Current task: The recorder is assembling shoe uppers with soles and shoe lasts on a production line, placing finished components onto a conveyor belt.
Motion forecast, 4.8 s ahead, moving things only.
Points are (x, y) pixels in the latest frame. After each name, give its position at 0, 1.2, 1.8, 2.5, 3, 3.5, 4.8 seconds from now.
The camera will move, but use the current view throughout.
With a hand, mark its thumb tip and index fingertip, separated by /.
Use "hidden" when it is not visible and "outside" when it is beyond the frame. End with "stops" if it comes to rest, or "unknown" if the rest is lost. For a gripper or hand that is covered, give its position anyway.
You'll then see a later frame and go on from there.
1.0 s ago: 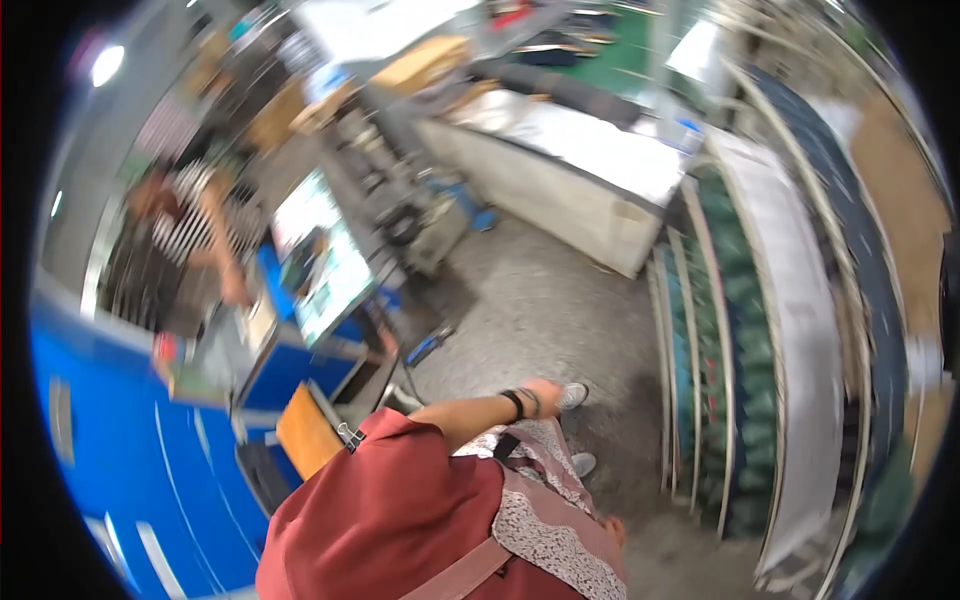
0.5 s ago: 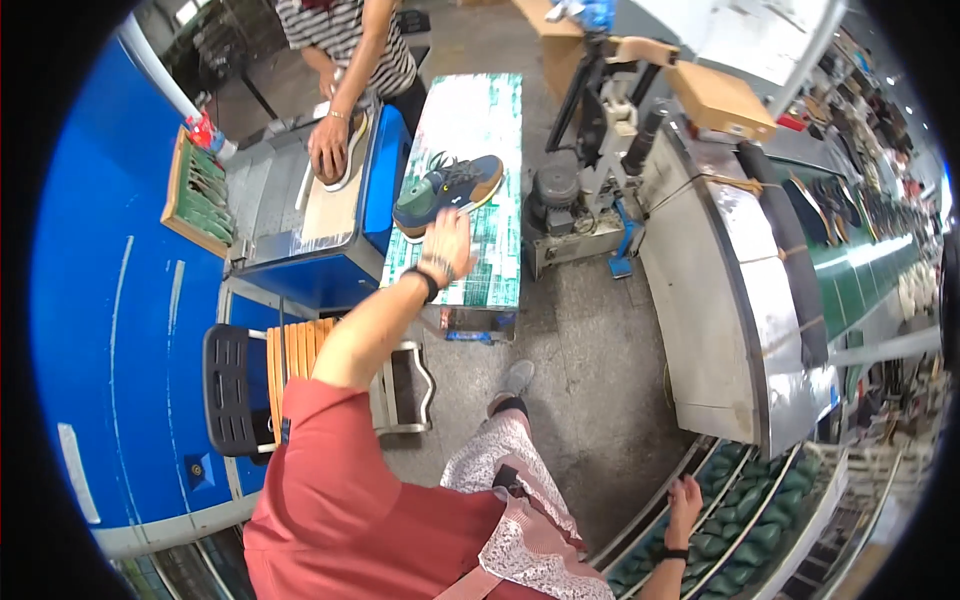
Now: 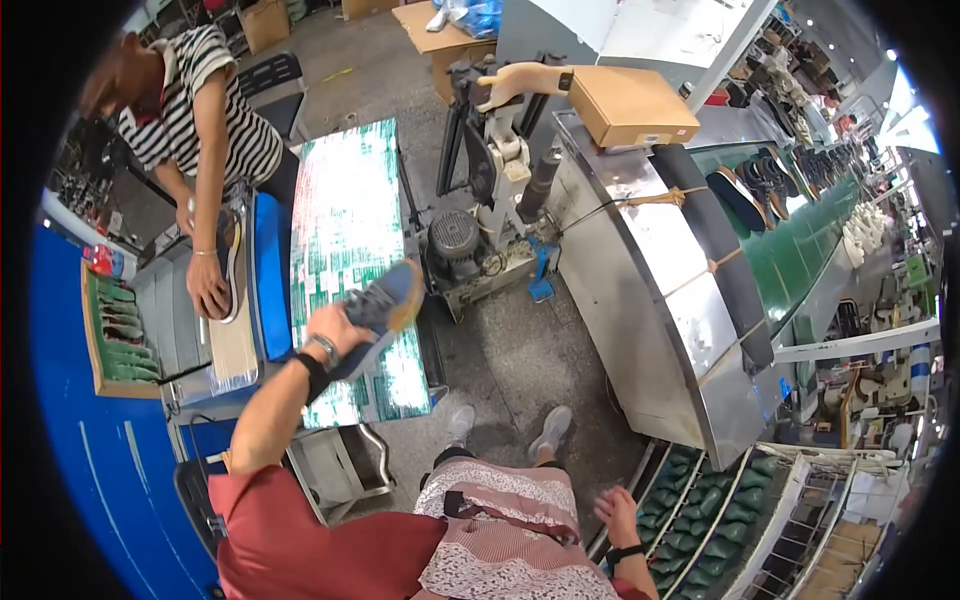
navy and tan sneaker: (372, 312) (588, 157) (595, 166) (603, 247) (550, 333) (694, 237) (687, 247)
green shoe last: (300, 328) (300, 328) (300, 328) (300, 328) (528, 218) (694, 331) (725, 320)
navy and tan sneaker: (226, 262) (226, 262) (226, 262) (226, 262) (226, 262) hidden (535, 275)
left hand: (369, 340)/(348, 315) (585, 220)/(554, 162) (579, 182)/(609, 212) (577, 277)/(562, 253) (524, 359)/(490, 320) (648, 267)/(662, 253) (504, 305)/(515, 247)
right hand: (613, 492)/(613, 487) (581, 157)/(580, 103) (603, 178)/(604, 118) (651, 189)/(616, 198) (645, 183)/(608, 187) (704, 323)/(715, 330) (609, 273)/(576, 295)

